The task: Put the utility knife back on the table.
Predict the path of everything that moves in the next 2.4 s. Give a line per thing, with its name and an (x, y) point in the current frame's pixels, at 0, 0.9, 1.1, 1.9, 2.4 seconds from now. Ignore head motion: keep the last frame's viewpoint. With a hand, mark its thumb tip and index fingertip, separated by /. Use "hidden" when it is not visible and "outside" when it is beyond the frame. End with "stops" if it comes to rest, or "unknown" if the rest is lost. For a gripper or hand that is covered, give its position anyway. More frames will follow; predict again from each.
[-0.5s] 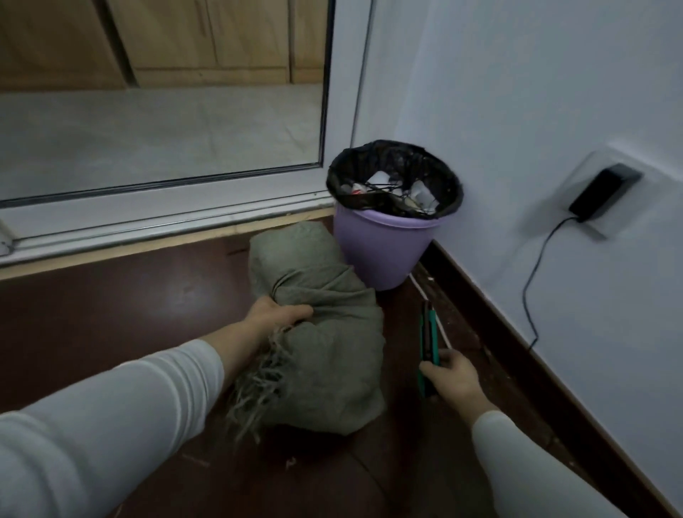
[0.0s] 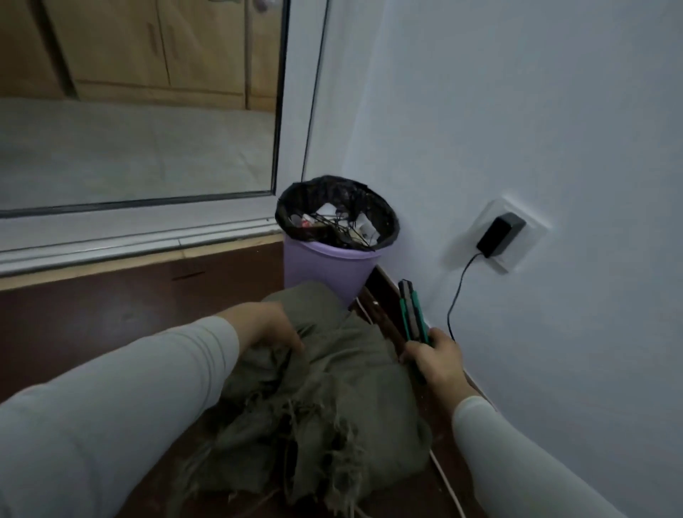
green utility knife: (414, 320) outside hidden hidden hidden
right hand: (408, 350)/(408, 338) outside unknown

